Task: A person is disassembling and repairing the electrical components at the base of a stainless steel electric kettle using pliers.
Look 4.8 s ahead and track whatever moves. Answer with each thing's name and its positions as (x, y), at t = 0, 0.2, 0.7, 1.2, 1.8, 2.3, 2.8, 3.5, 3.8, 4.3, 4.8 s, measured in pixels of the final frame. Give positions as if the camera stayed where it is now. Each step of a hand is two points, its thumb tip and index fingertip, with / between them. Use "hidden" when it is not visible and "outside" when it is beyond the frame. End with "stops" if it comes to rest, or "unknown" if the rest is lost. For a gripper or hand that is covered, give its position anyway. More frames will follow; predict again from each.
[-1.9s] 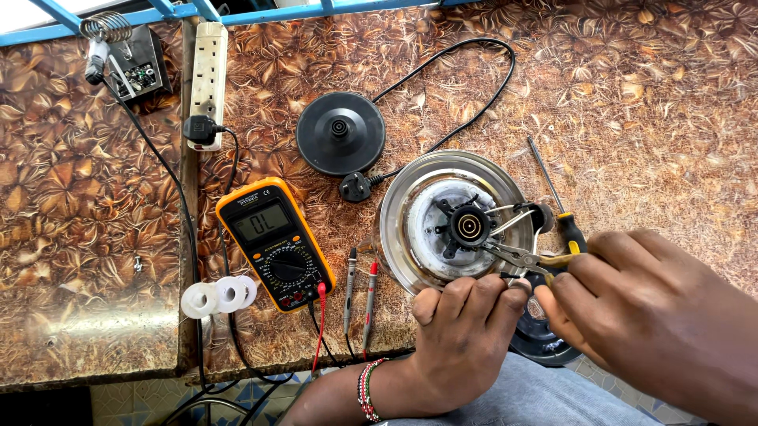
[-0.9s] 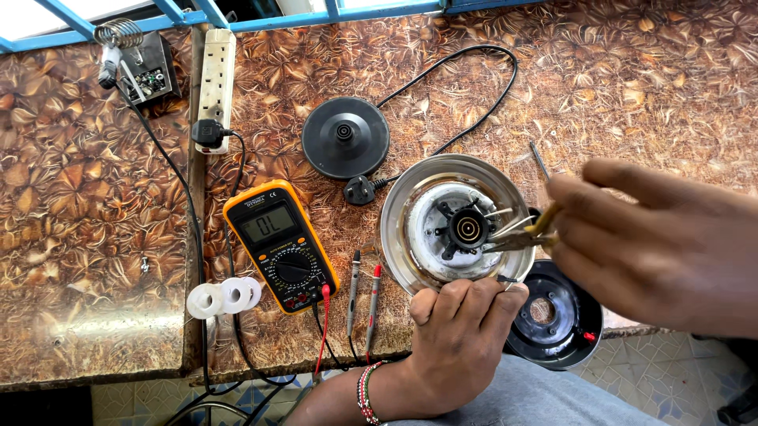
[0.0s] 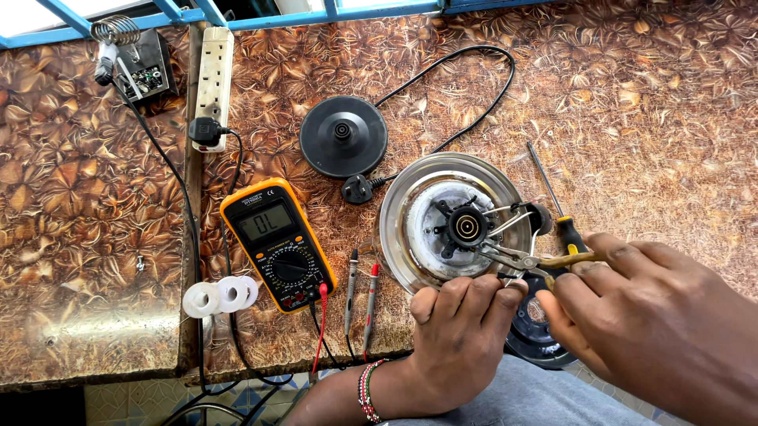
yellow-handled needle-nose pliers: (542, 264) (544, 264) (543, 265) (539, 265) (534, 245) (534, 237) (551, 251) (540, 255) (539, 256) (525, 236) (504, 229)
left hand: (518, 298)/(518, 287) (520, 296)/(517, 289) (522, 290)/(516, 293) (518, 292)/(514, 291) (518, 296)/(522, 288) (514, 291)/(519, 286) (513, 291)/(518, 281) (511, 287)/(514, 286) (508, 283)/(511, 289) (508, 285)/(516, 281) (502, 283)/(511, 279)
right hand: (538, 299)/(586, 309) (537, 299)/(586, 314) (534, 304)/(576, 316) (532, 302)/(575, 316) (568, 275)/(587, 280) (558, 234)/(591, 247) (547, 280)/(590, 281) (530, 285)/(577, 299) (527, 285)/(576, 306) (550, 267)/(566, 262) (569, 228)/(564, 202)

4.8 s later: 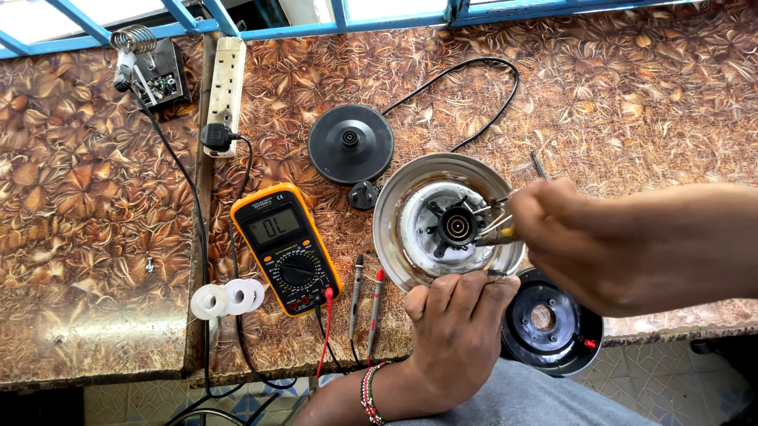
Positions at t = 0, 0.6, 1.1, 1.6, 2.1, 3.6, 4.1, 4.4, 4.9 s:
stainless steel electric kettle: (448, 226) (447, 224) (449, 224) (447, 223) (449, 223) (465, 233) stops
yellow-handled needle-nose pliers: (507, 234) (536, 253) (534, 255) (533, 254) (518, 234) (556, 265) (549, 258) (536, 245) (551, 257)
left hand: (504, 286)/(513, 283) (510, 287)/(511, 282) (509, 287)/(512, 280) (506, 288)/(512, 280) (502, 285)/(511, 279) (529, 299)/(535, 294) stops
right hand: (570, 233)/(565, 208) (530, 269)/(587, 292) (532, 285)/(578, 301) (533, 283)/(582, 298) (564, 232)/(584, 243) (565, 276)/(604, 305) (556, 267)/(597, 291) (542, 250)/(583, 248) (540, 267)/(607, 267)

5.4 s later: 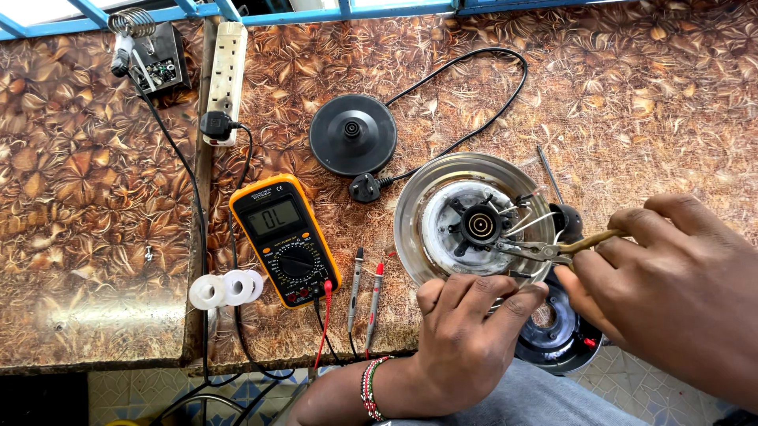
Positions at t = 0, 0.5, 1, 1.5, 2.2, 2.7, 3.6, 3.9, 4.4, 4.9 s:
yellow-handled needle-nose pliers: (561, 252) (560, 249) (557, 241) (569, 254) (557, 255) (530, 235) (566, 250) (563, 248) (540, 233) (564, 246)
right hand: (551, 266)/(607, 284) (545, 257)/(613, 282) (563, 242)/(598, 238) (561, 264)/(619, 291) (589, 265)/(604, 303) (574, 247)/(598, 224) (562, 262)/(617, 281) (559, 258)/(618, 283) (575, 227)/(607, 237) (598, 219)/(631, 258)

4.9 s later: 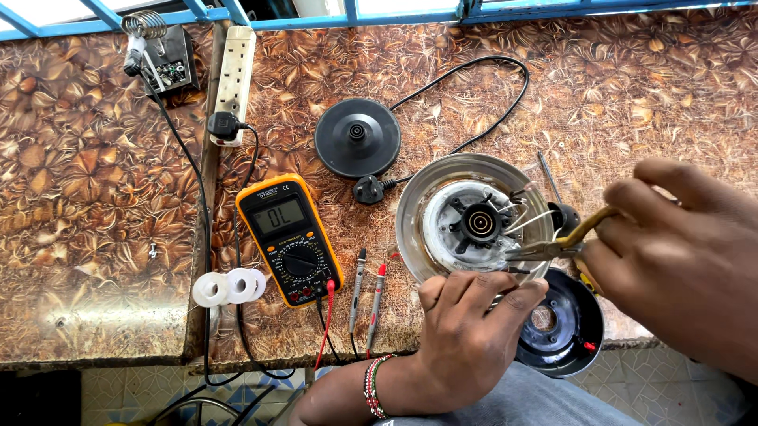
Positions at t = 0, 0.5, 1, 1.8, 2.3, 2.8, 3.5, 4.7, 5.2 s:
yellow-handled needle-nose pliers: (566, 246) (567, 251) (564, 256) (554, 244) (548, 232) (567, 246) (559, 253) (548, 245) (561, 248)
right hand: (599, 220)/(631, 258) (551, 262)/(617, 288) (550, 268)/(618, 297) (551, 259)/(606, 270) (564, 236)/(614, 227) (567, 261)/(617, 271) (553, 265)/(604, 298) (549, 260)/(605, 277) (562, 252)/(619, 282)

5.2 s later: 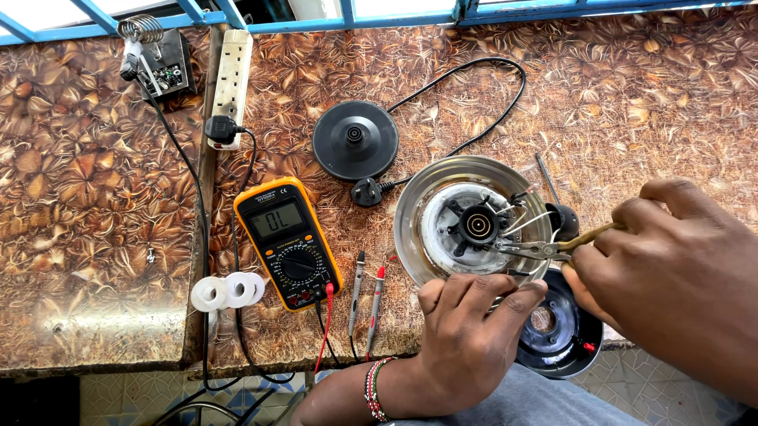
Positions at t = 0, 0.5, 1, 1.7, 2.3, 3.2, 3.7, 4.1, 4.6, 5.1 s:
stainless steel electric kettle: (471, 230) (469, 229) (480, 231) (496, 227) (471, 222) (464, 225) stops
yellow-handled needle-nose pliers: (560, 250) (593, 243) (542, 202) (540, 211) (538, 219) stops
left hand: (534, 295)/(543, 286) (539, 302)/(535, 290) (530, 288)/(487, 286) (506, 275)/(490, 255) (480, 261)/(475, 249) (464, 265)/(463, 249) (463, 265)/(462, 253) (458, 268)/(461, 255) stops
right hand: (561, 253)/(619, 283) (589, 269)/(661, 287) (544, 214)/(547, 224) (528, 258)/(527, 229) (523, 304)/(539, 246) (517, 310)/(539, 249) (516, 311)/(539, 250) (512, 314)/(539, 253) stops

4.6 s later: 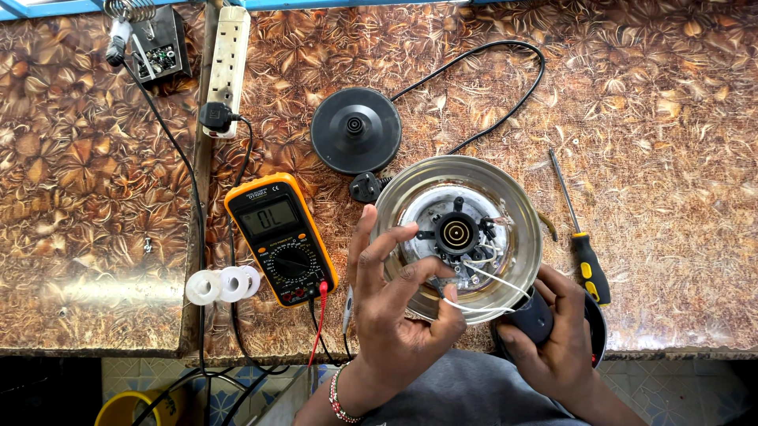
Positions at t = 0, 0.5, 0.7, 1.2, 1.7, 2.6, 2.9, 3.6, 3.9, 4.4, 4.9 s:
stainless steel electric kettle: (457, 238) (456, 239) (455, 238) (454, 239) (452, 241) (448, 244) stops
left hand: (443, 290)/(447, 273) (444, 289)/(447, 275) (442, 287)/(445, 272) (444, 288)/(444, 272) (443, 291)/(445, 276) (441, 293)/(441, 282) (438, 296)/(437, 282) (437, 300)/(433, 282) (419, 298)/(407, 280) (438, 269)/(435, 212) (438, 273)/(430, 219)

